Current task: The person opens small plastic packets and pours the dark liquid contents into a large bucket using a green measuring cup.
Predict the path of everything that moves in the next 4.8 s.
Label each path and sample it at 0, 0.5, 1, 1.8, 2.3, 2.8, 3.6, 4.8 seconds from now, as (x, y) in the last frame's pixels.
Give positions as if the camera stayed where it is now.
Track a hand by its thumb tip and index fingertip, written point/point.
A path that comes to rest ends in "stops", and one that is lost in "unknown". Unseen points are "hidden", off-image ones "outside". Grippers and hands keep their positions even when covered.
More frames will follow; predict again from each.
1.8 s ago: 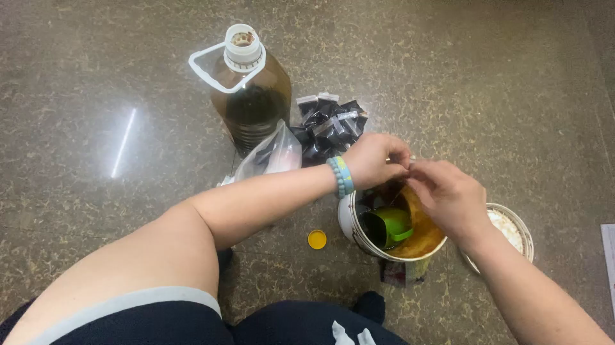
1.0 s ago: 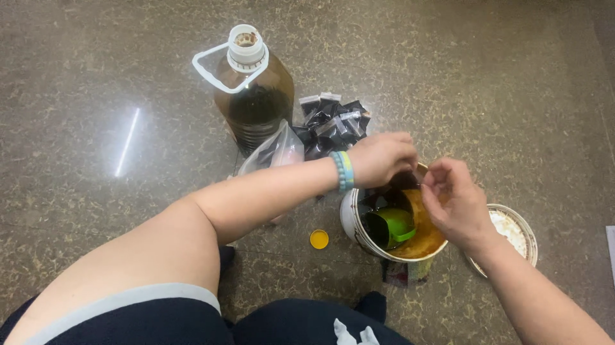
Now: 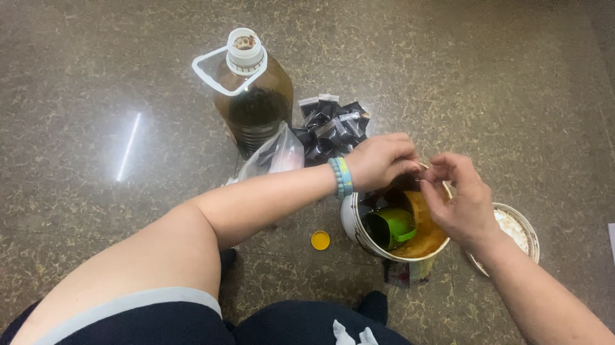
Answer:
small clear zip packet: (413, 177) (417, 180) (389, 137) hidden hidden hidden hidden hidden
small clear zip packet: hidden hidden hidden hidden hidden (367, 196) (412, 154) (374, 138)
left hand: (416, 168)/(412, 162) (423, 166)/(415, 164) (391, 118)/(382, 119) (265, 174)/(266, 172) (283, 171)/(285, 166) (356, 192)/(350, 189) (421, 176)/(406, 162) (381, 128)/(377, 136)
right hand: (425, 183)/(439, 160) (424, 178)/(438, 154) (442, 184)/(456, 161) (425, 266)/(420, 255) (418, 271)/(413, 261) (389, 262)/(374, 233) (416, 171)/(418, 160) (383, 138)/(374, 129)

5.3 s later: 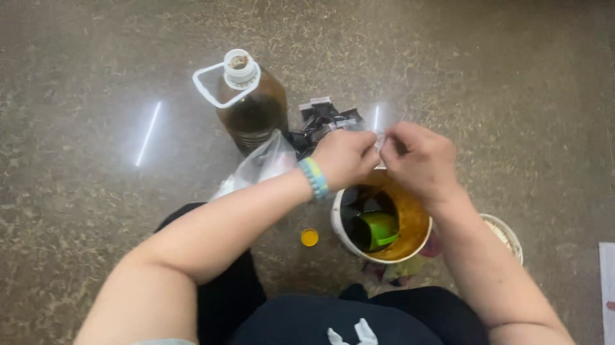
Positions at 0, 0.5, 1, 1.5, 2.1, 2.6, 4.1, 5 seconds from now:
green measuring cup: (375, 231) (375, 231) (375, 231) (375, 231) (369, 212) (374, 202) (436, 167) (371, 233)
small clear zip packet: (381, 149) (384, 168) (386, 170) (353, 165) (355, 184) (352, 186) (374, 187) (362, 178)
left hand: (378, 149)/(372, 149) (378, 159)/(380, 147) (378, 182)/(379, 172) (350, 170)/(348, 165) (353, 186)/(352, 183) (345, 186)/(347, 186) (369, 185)/(370, 182) (360, 172)/(361, 169)
right hand: (387, 137)/(388, 132) (387, 169)/(386, 156) (395, 164)/(396, 152) (390, 229)/(389, 211) (366, 218)/(367, 220) (394, 199)/(398, 204) (480, 178)/(484, 184) (367, 193)/(368, 163)

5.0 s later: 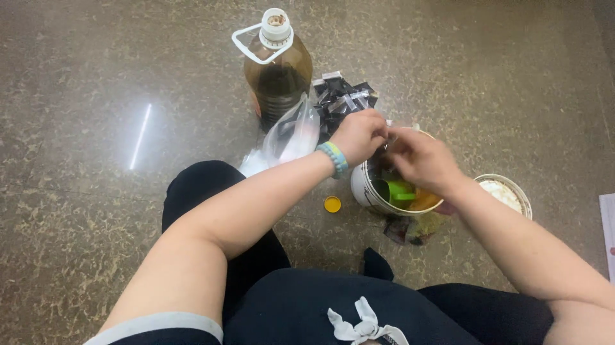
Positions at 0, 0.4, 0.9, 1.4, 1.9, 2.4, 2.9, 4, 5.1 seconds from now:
small clear zip packet: hidden hidden hidden hidden hidden hidden hidden (392, 114) (391, 137)
left hand: (382, 138)/(382, 135) (383, 130)/(386, 108) (383, 126)/(384, 122) (390, 131)/(392, 126) (389, 121)/(384, 121) (323, 57)/(316, 57) (289, 173)/(291, 162) (388, 103)/(366, 97) (390, 140)/(388, 146)
right hand: (390, 155)/(389, 128) (396, 147)/(394, 138) (403, 142)/(399, 127) (400, 139)/(397, 122) (400, 135)/(407, 114) (400, 151)/(407, 132) (395, 185)/(395, 176) (399, 126)/(393, 114) (396, 141)/(391, 132)

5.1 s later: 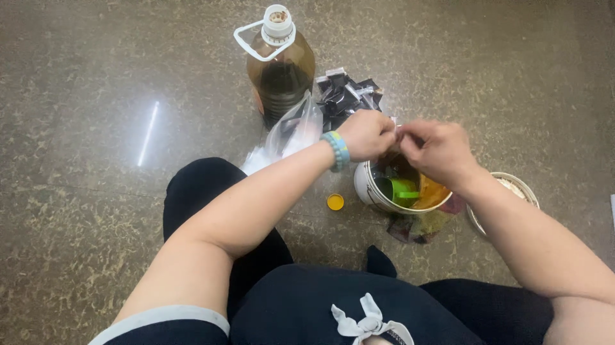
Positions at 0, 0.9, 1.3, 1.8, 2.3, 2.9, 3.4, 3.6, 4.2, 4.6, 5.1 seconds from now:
green measuring cup: (398, 191) (398, 191) (398, 191) (392, 168) (385, 170) (443, 110) (447, 101) (447, 100) (391, 186) (395, 193) (395, 193)
small clear zip packet: (397, 134) (401, 123) (393, 123) (397, 127) (381, 137) (388, 143) (387, 147) (391, 145) (378, 131) (385, 138) (390, 142)
left hand: (396, 137)/(394, 143) (391, 149)/(392, 140) (386, 128)/(388, 123) (389, 128)/(390, 126) (375, 137)/(375, 136) (385, 146)/(385, 141) (388, 142)/(387, 138) (385, 142)/(389, 136) (375, 130)/(373, 126) (379, 136)/(377, 134) (380, 136)/(388, 125)
right hand: (401, 138)/(397, 129) (403, 127)/(404, 115) (397, 194)/(398, 186) (387, 188)/(390, 184) (401, 174)/(401, 176) (465, 125)/(472, 129) (472, 121)/(482, 120) (478, 116)/(484, 117) (397, 187)/(398, 184) (394, 148)/(403, 123) (402, 151)/(400, 143)

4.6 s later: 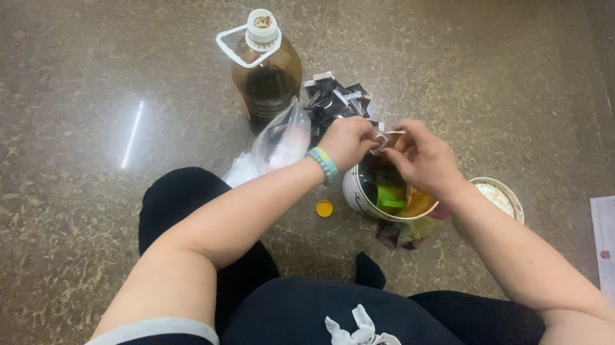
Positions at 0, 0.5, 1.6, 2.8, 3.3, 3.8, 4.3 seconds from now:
small clear zip packet: hidden hidden hidden hidden (336, 128) (374, 147) (382, 153)
left hand: (372, 142)/(371, 139) (374, 142)/(382, 131) (391, 145)/(386, 145) (297, 131)/(290, 136) (328, 126)/(331, 131) (366, 128)/(382, 142) (360, 114)/(355, 114)
right hand: (388, 153)/(396, 129) (396, 157)/(394, 148) (395, 148)/(401, 127) (389, 174)/(385, 162) (389, 161)/(391, 143) (404, 147)/(401, 138) (391, 149)/(393, 142)

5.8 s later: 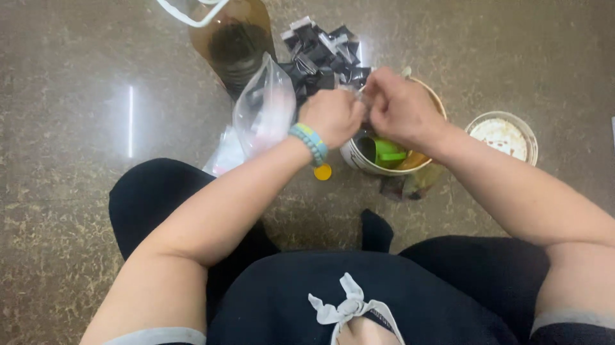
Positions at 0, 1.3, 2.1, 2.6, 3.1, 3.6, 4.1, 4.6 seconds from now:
green measuring cup: (381, 151) (373, 140) (422, 71) (421, 53) (423, 52) (386, 150) (380, 157) (380, 157)
small clear zip packet: (362, 100) (363, 94) (365, 105) (366, 112) (368, 106) (363, 98) (369, 103) (380, 99)
left hand: (362, 104)/(349, 111) (358, 99)/(355, 96) (362, 105)/(360, 99) (368, 107)/(364, 100) (364, 105)/(361, 97) (362, 98)/(356, 93) (368, 102)/(365, 96) (369, 93)/(374, 87)
right hand: (377, 105)/(372, 93) (367, 147)/(372, 141) (453, 82)/(462, 81) (442, 73)/(458, 80) (470, 58)/(474, 62) (396, 146)/(397, 136) (373, 120)/(370, 93) (400, 108)/(398, 100)

